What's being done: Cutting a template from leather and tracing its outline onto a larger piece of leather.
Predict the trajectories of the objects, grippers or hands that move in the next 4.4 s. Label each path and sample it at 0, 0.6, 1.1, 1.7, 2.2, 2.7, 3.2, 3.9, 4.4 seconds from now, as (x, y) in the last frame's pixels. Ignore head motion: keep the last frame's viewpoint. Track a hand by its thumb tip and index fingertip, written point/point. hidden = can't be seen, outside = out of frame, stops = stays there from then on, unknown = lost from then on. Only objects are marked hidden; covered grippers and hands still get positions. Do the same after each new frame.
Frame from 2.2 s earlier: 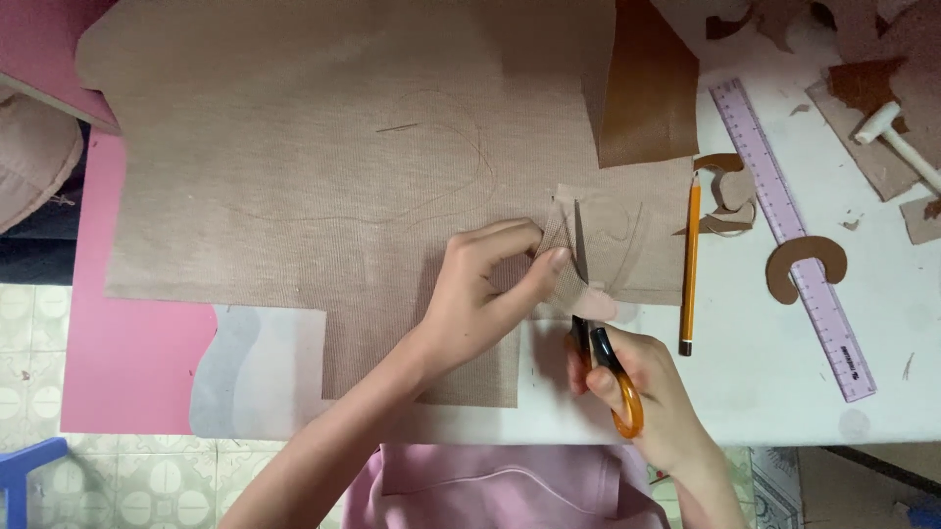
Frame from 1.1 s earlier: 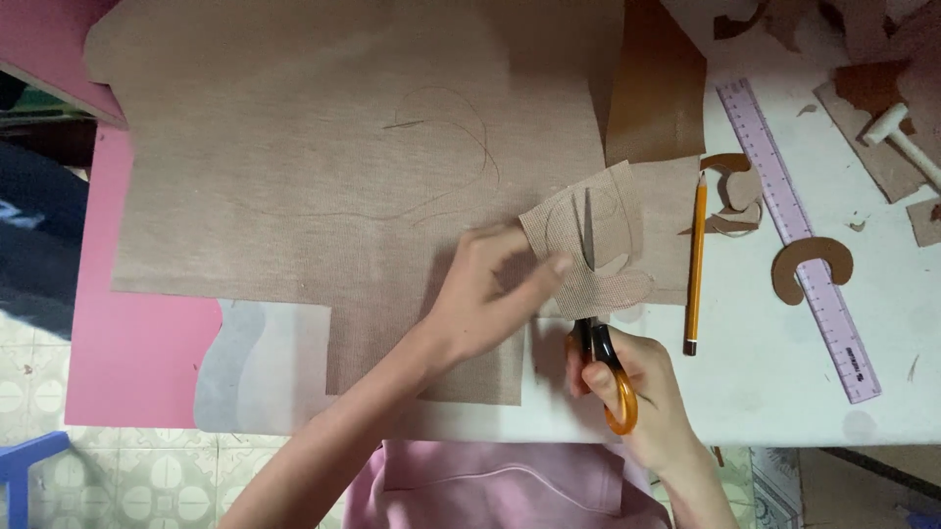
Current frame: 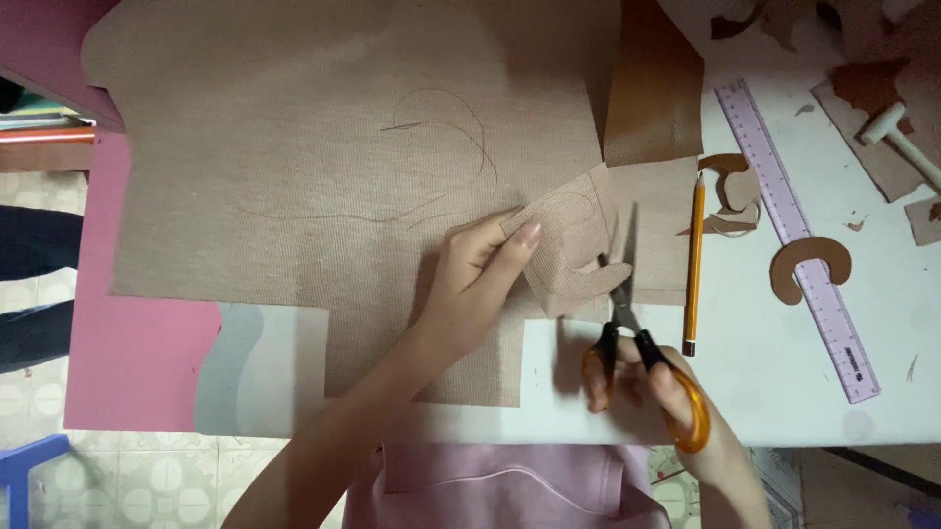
orange and black scissors: (622, 312) (610, 329) (597, 326) (598, 325) (659, 239) (625, 168) stops
orange pencil: (694, 264) (694, 264) (694, 264) (694, 264) (694, 264) (710, 255) (776, 243) (637, 293) (639, 283)
small beige leather template piece: (570, 245) (604, 267) (596, 264) (601, 281) (524, 251) (549, 277) stops
left hand: (535, 230)/(505, 274) (565, 253)/(549, 292) (563, 253)/(521, 296) (563, 260)/(545, 300) (528, 261)/(473, 190) (546, 386)/(544, 299) (562, 381)/(559, 304) (553, 377)/(522, 290) (553, 372)/(521, 290)
right hand: (655, 362)/(632, 398) (643, 399)/(603, 406) (613, 394)/(575, 395) (608, 378)/(575, 387) (646, 301)/(700, 323) (728, 236)/(728, 220) (822, 209)/(798, 164) (572, 268)/(600, 301) (578, 262)/(610, 289)

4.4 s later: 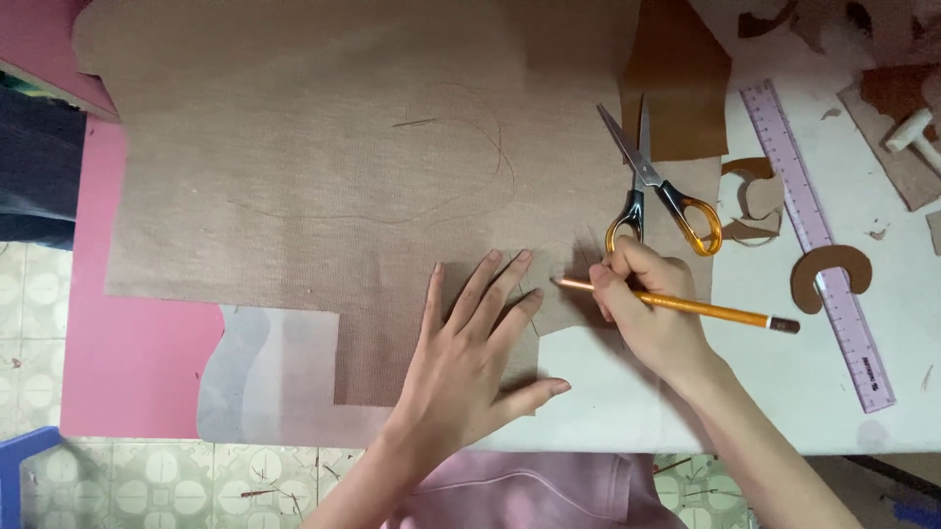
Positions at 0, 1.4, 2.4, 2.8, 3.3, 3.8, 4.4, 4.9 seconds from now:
orange pencil: (676, 304) (676, 309) (737, 303) (673, 333) (670, 338) (675, 330) (729, 328) (795, 212)
small beige leather template piece: (560, 288) (562, 289) (563, 309) (563, 307) (562, 307) (563, 309) (562, 312) (574, 312)
left hand: (571, 384)/(537, 299) (571, 382)/(540, 304) (581, 434)/(560, 335) (579, 432)/(563, 340) (579, 429)/(562, 339) (579, 432)/(561, 342) (560, 407)/(547, 339) (563, 328)/(528, 292)
right hand: (596, 269)/(630, 299) (602, 261)/(623, 296) (650, 244)/(669, 267) (585, 293)/(618, 322) (586, 295)/(617, 322) (596, 280)/(624, 313) (652, 265)/(663, 281) (767, 234)/(744, 194)

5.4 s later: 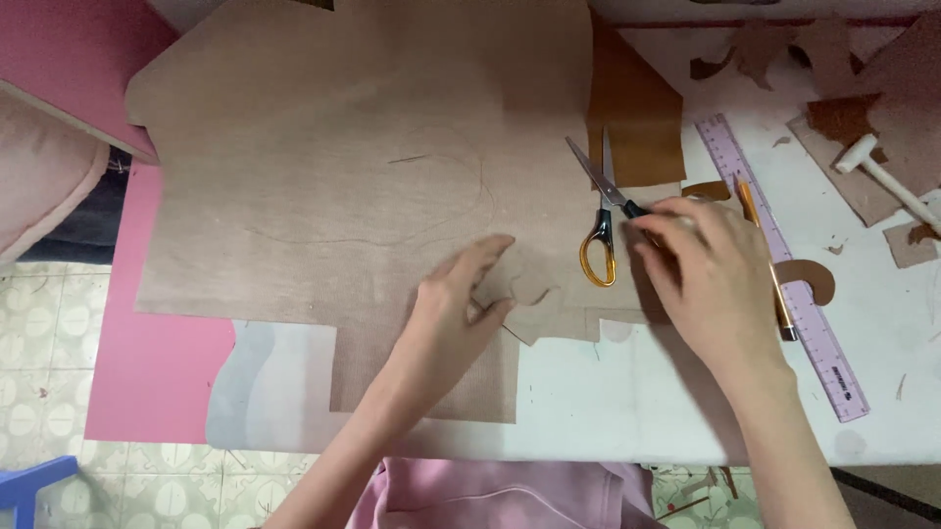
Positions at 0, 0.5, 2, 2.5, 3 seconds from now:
orange pencil: (766, 257) (748, 210) (609, 347) stops
left hand: (503, 305)/(512, 248) (524, 324)/(510, 275) (489, 311)/(504, 286) stops
right hand: (645, 242)/(636, 222) (751, 200)/(768, 192) (539, 306)/(552, 330) (544, 299)/(555, 329) (548, 296)/(558, 326)

